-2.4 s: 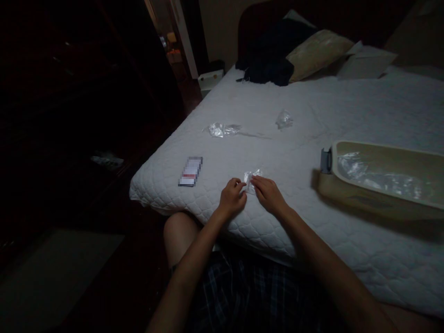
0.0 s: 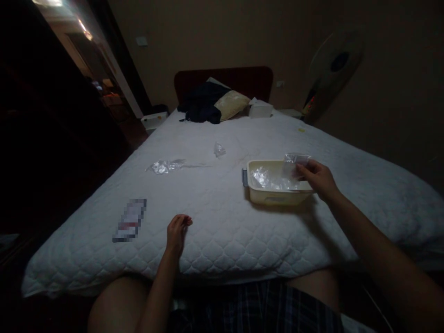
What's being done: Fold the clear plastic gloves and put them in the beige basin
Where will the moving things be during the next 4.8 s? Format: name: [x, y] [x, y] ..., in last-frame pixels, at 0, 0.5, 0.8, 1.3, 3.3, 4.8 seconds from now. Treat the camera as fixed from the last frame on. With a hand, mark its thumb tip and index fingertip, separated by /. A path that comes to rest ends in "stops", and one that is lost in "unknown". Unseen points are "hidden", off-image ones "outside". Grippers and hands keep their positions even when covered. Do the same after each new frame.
clear plastic glove: [295, 167] [281, 174] [262, 178] [258, 180] hidden hidden
left hand: [186, 216]/[187, 218] [187, 216]/[187, 218] [186, 217]/[187, 218] [187, 217]/[187, 219] [188, 217]/[189, 219] [172, 213]/[171, 207]
right hand: [295, 166]/[300, 171] [277, 173]/[280, 175] [262, 178]/[264, 178] [259, 180]/[262, 177] [254, 187]/[252, 182] [212, 205]/[215, 200]

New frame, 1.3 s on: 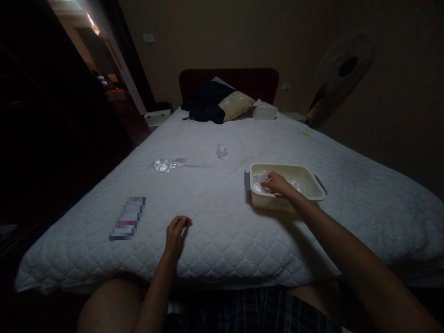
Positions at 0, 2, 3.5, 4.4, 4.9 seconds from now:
clear plastic glove: [178, 163] [178, 163] [178, 163] [178, 163] [181, 171]
left hand: [186, 218]/[186, 220] [187, 218]/[188, 220] [171, 212]/[170, 207] stops
right hand: [261, 184]/[265, 180] [256, 190]/[254, 186] [212, 207]/[215, 201] [170, 182]/[171, 168] [174, 183]/[178, 181]

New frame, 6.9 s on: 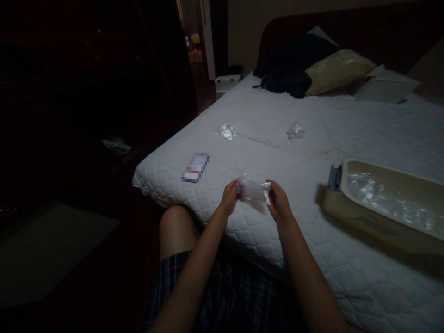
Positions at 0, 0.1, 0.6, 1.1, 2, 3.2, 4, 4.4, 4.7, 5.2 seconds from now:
clear plastic glove: [254, 192] [254, 192] [252, 190] [261, 192] [252, 199] [257, 204] [256, 200] [252, 201] [250, 200] [256, 209]
left hand: [240, 180]/[242, 185] [239, 180]/[241, 185] [238, 180]/[240, 184] [235, 180]/[242, 178] [247, 188]/[245, 182] [244, 192]/[242, 181] [245, 187]/[243, 188] [237, 180]/[238, 184] [238, 182]/[240, 188] [246, 187]/[248, 187]
right hand: [271, 182]/[268, 181] [277, 182]/[273, 180] [261, 190]/[266, 181] [278, 187]/[274, 191] [269, 190]/[270, 185] [271, 191]/[272, 187] [275, 187]/[273, 195] [272, 187]/[270, 192] [270, 189]/[270, 193] [273, 186]/[273, 198]

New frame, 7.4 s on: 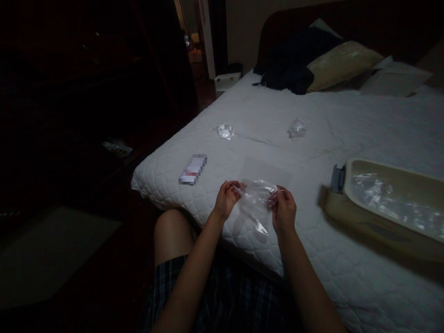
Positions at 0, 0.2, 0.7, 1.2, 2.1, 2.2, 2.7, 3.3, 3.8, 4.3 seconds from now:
left hand: [227, 180]/[237, 184] [235, 183]/[238, 183] [238, 188]/[234, 184] [247, 191]/[250, 182] [232, 182]/[234, 179] [230, 186]/[233, 182] [233, 200]/[241, 201] [237, 175]/[237, 176] [243, 178]/[243, 175] [243, 178]/[242, 176]
right hand: [278, 191]/[278, 187] [278, 191]/[278, 187] [278, 186]/[283, 178] [267, 195]/[266, 191] [286, 188]/[288, 185] [287, 188]/[290, 185] [271, 200]/[272, 197] [284, 182]/[284, 183] [281, 184]/[280, 182] [279, 185]/[279, 182]

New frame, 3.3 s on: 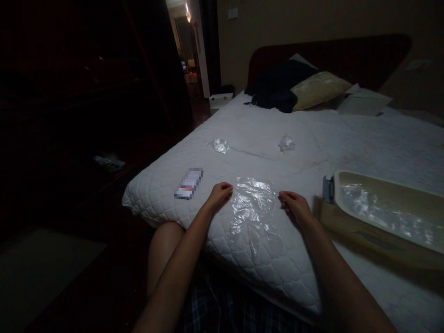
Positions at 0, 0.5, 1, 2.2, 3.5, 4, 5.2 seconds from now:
left hand: [234, 188]/[233, 189] [239, 191]/[239, 188] [239, 191]/[238, 189] [237, 191]/[238, 188] [236, 186]/[235, 187] [231, 185]/[230, 192] [239, 199]/[237, 198]
right hand: [279, 194]/[279, 195] [276, 196]/[276, 194] [275, 197]/[274, 194] [278, 200]/[275, 196] [275, 188]/[276, 185] [281, 194]/[280, 202] [273, 198]/[272, 201]

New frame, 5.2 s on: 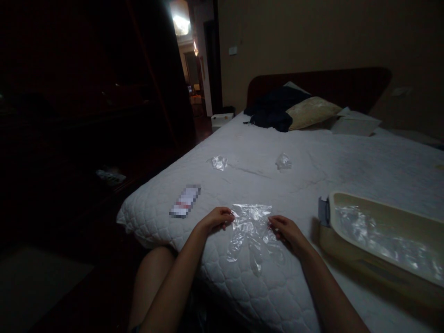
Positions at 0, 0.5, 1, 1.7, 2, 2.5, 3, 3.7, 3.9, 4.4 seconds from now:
right hand: [269, 219]/[269, 222] [268, 222]/[268, 221] [269, 223]/[269, 221] [272, 223]/[271, 217] [278, 222]/[274, 221] [267, 229]/[265, 231] [270, 230]/[269, 218] [269, 231]/[265, 219] [271, 226]/[268, 220] [280, 238]/[275, 235]

